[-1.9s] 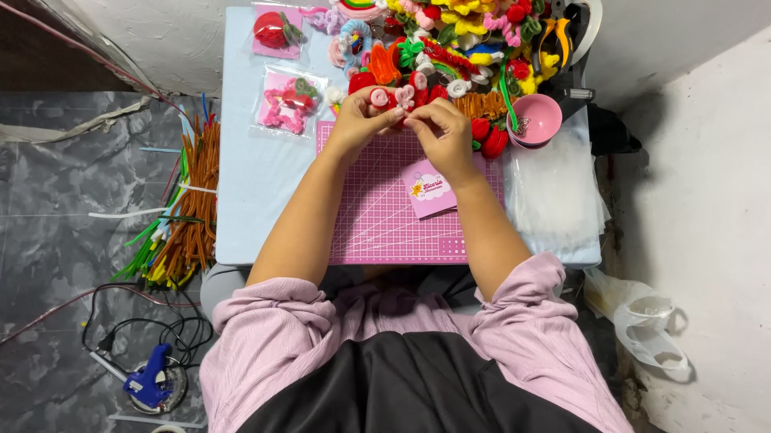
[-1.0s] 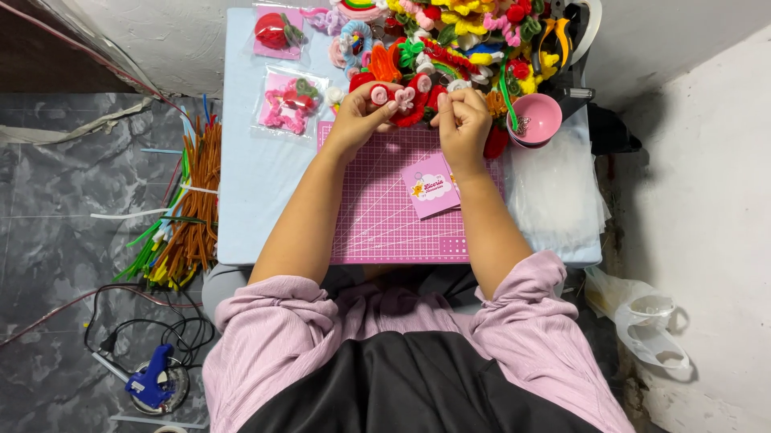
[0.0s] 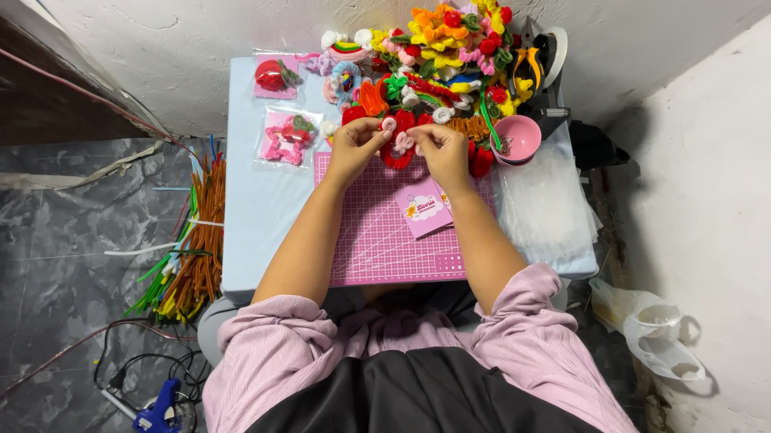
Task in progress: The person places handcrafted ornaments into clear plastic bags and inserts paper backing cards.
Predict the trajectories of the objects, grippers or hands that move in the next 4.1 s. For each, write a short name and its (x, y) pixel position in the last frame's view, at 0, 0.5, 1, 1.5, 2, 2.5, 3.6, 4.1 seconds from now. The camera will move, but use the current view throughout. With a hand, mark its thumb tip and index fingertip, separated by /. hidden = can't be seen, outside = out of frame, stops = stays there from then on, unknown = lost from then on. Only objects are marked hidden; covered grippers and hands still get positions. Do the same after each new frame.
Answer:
red pipe-cleaner ornament with pink flowers: (401, 144) (382, 130) (371, 119) (371, 120) (381, 126) (387, 134) (431, 102) (429, 106)
clear plastic bag: hidden hidden (541, 205) (551, 202) (468, 125) (392, 147) (402, 144) (401, 149)
left hand: (392, 131)/(389, 120) (367, 115)/(351, 102) (354, 108)/(336, 106) (353, 106)/(341, 107) (369, 118)/(377, 115) (380, 122)/(382, 117) (388, 145)/(381, 129) (394, 151)/(378, 134)
right hand: (409, 129)/(405, 129) (440, 111)/(437, 105) (557, 192)/(601, 168) (587, 190)/(596, 191) (483, 107)/(500, 95) (398, 129)/(396, 133) (442, 103)/(454, 100) (438, 109)/(455, 99)

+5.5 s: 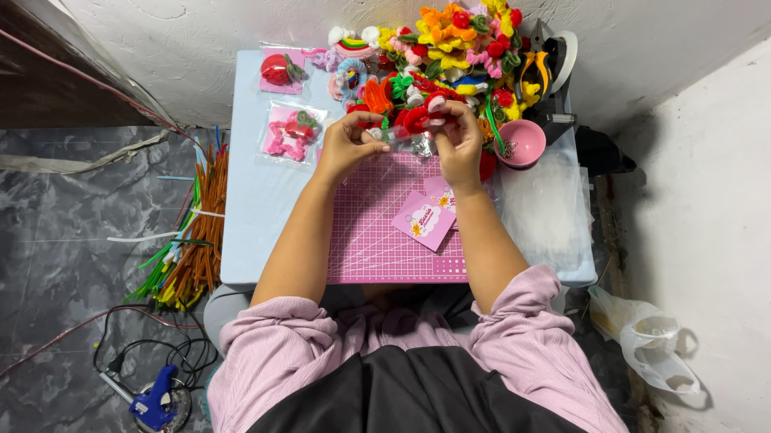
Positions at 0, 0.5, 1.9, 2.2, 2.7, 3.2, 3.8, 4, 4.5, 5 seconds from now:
red pipe-cleaner ornament with pink flowers: (424, 117) (416, 129) (398, 133) (399, 131) (393, 140) (396, 152) (421, 122) (417, 123) (394, 132) (389, 130)
clear plastic bag: (404, 150) (391, 163) (386, 163) (391, 173) (384, 176) (381, 167) (394, 129) (394, 127) stops
left hand: (393, 151)/(383, 117) (389, 141)/(377, 114) (352, 111)/(363, 106) (381, 132)/(375, 114) (387, 161)/(384, 117) (380, 139)/(370, 106) (295, 108)/(379, 100) (374, 129)/(382, 108) (385, 141)/(376, 113) (383, 136)/(373, 108)
right hand: (432, 119)/(438, 110) (414, 133)/(421, 118) (409, 132)/(411, 118) (411, 131)/(410, 116) (401, 141)/(392, 129) (396, 155)/(400, 137) (418, 122)/(434, 115) (416, 122)/(428, 116) (409, 126)/(405, 105) (397, 144)/(398, 139)

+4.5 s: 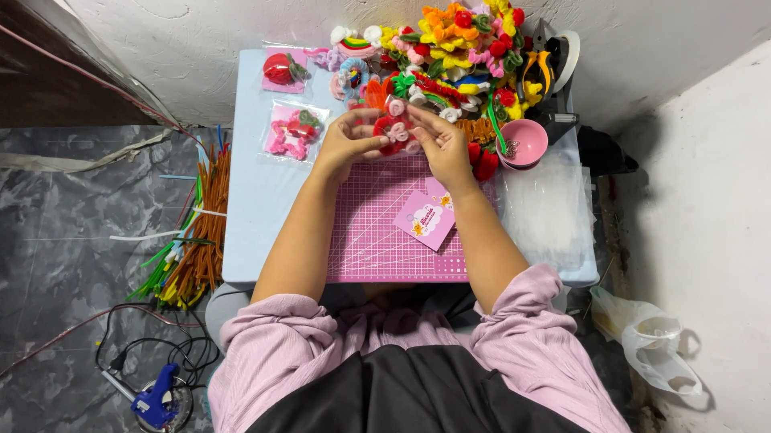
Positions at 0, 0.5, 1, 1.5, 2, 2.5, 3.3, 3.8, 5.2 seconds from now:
red pipe-cleaner ornament with pink flowers: (395, 131) (390, 130) (394, 131) (395, 127) (396, 123) (391, 124) (382, 134) (377, 126) (365, 112)
clear plastic bag: (395, 126) (391, 124) (394, 127) (391, 120) (390, 113) (389, 117) (389, 127) (394, 128) (389, 108)
pink paper backing card: (424, 220) (424, 220) (424, 220) (424, 220) (424, 220) (424, 220) (424, 220) (424, 220) (475, 78)
left hand: (387, 141)/(377, 113) (385, 135)/(375, 108) (392, 138)/(385, 126) (388, 139)/(378, 111) (390, 136)/(376, 105) (382, 131)/(379, 114) (378, 127)/(375, 121) (376, 124)/(371, 118) (362, 115)/(359, 101)
right hand: (410, 125)/(406, 104) (399, 144)/(400, 138) (397, 146)/(399, 118) (400, 140)/(398, 122) (405, 133)/(408, 121) (410, 140)/(398, 129) (404, 146)/(396, 134) (425, 120)/(431, 113) (498, 91)/(509, 81)

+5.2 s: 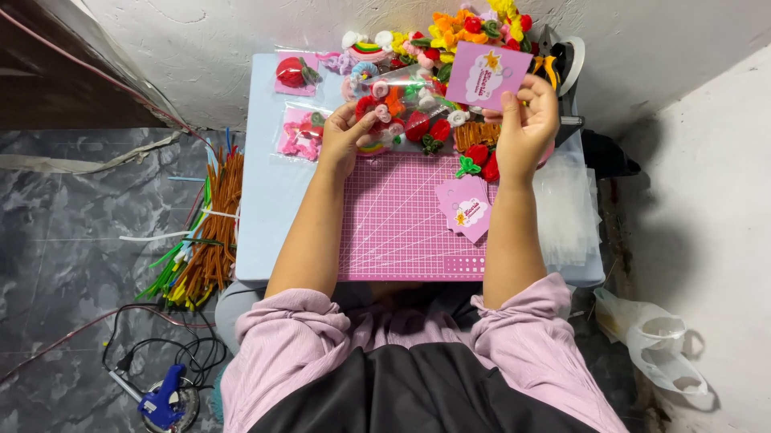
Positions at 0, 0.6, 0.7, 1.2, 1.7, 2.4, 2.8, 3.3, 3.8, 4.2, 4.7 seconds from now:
red pipe-cleaner ornament with pink flowers: (377, 112) (390, 125) (391, 127) (398, 134) (396, 133) (409, 127) (405, 126) (405, 127) (403, 132) (393, 114) (405, 153)
clear plastic bag: (400, 108) (408, 121) (409, 122) (411, 133) (410, 132) (412, 128) (410, 127) (408, 127) (405, 132) (402, 109) (408, 149)
pink paper backing card: (488, 77) (443, 110) (436, 115) (414, 128) (409, 128) (423, 123) (413, 122) (404, 125) (399, 130) (388, 115) (408, 149)
left hand: (374, 115)/(371, 102) (387, 124)/(384, 115) (389, 126)/(386, 117) (394, 134)/(392, 121) (394, 135)/(391, 123) (394, 129)/(390, 118) (395, 131)/(392, 117) (398, 129)/(393, 112) (400, 131)/(392, 118) (390, 120)/(384, 108) (399, 132)/(397, 117)
right hand: (510, 90)/(520, 81) (465, 110)/(472, 109) (457, 116)/(463, 114) (433, 131)/(438, 126) (434, 131)/(432, 120) (443, 129)/(440, 117) (433, 128)/(440, 112) (425, 134)/(433, 115) (424, 131)/(430, 114) (407, 132)/(424, 104) (422, 140)/(423, 127)

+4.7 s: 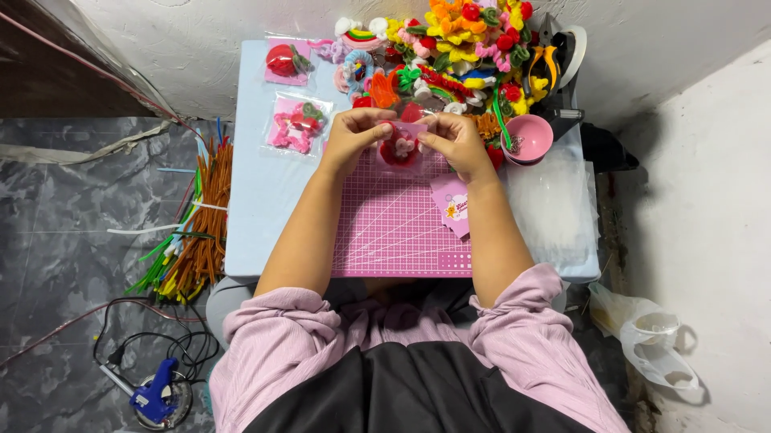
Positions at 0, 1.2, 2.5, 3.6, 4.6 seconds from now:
clear plastic bag: (402, 144) (406, 150) (403, 141) (405, 137) (397, 109)
pink paper backing card: (402, 144) (405, 158) (403, 143) (405, 137) (396, 103)
left hand: (393, 127)/(392, 110) (396, 121)/(398, 121) (379, 110)/(371, 89) (379, 108)/(380, 101) (393, 130)/(363, 70)
right hand: (417, 135)/(418, 122) (444, 103)/(441, 110) (429, 109)/(431, 104) (434, 110)/(431, 108) (418, 126)/(444, 95)

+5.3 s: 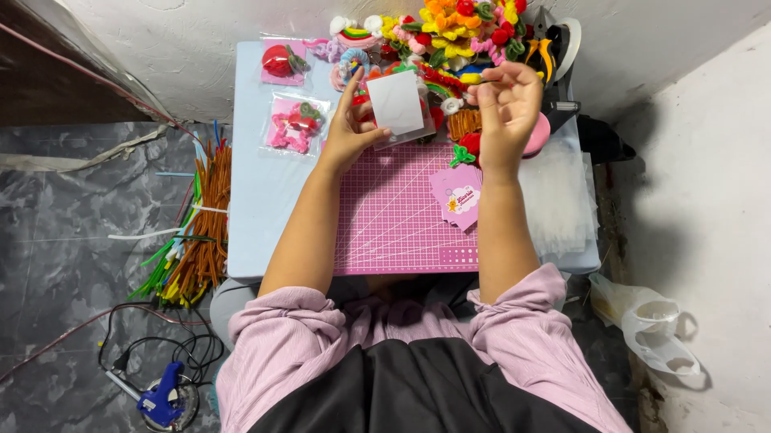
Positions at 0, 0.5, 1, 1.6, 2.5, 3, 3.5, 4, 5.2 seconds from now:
clear plastic bag: (399, 108) (399, 107) (397, 104) (396, 105) (396, 104) (393, 102) (402, 103) (400, 118) (385, 88)
pink paper backing card: (395, 103) (395, 104) (393, 100) (392, 101) (393, 101) (390, 99) (400, 100) (400, 117) (384, 78)
piece of clear tape: hidden hidden hidden (567, 109) (555, 129) (405, 130) (394, 129) hidden hidden
left hand: (390, 130)/(359, 70) (389, 131)/(354, 66) (387, 128)/(351, 65) (386, 130)/(353, 68) (385, 128)/(355, 70) (387, 127)/(355, 69) (394, 128)/(364, 69) (385, 135)/(363, 76) (375, 114)/(356, 85)
right hand: (485, 85)/(502, 69) (578, 85)/(578, 91) (582, 81)/(584, 89) (559, 117)/(562, 122) (559, 129)/(562, 137) (407, 124)/(424, 84) (392, 129)/(417, 111) (437, 121)/(427, 80) (409, 140)/(418, 119)

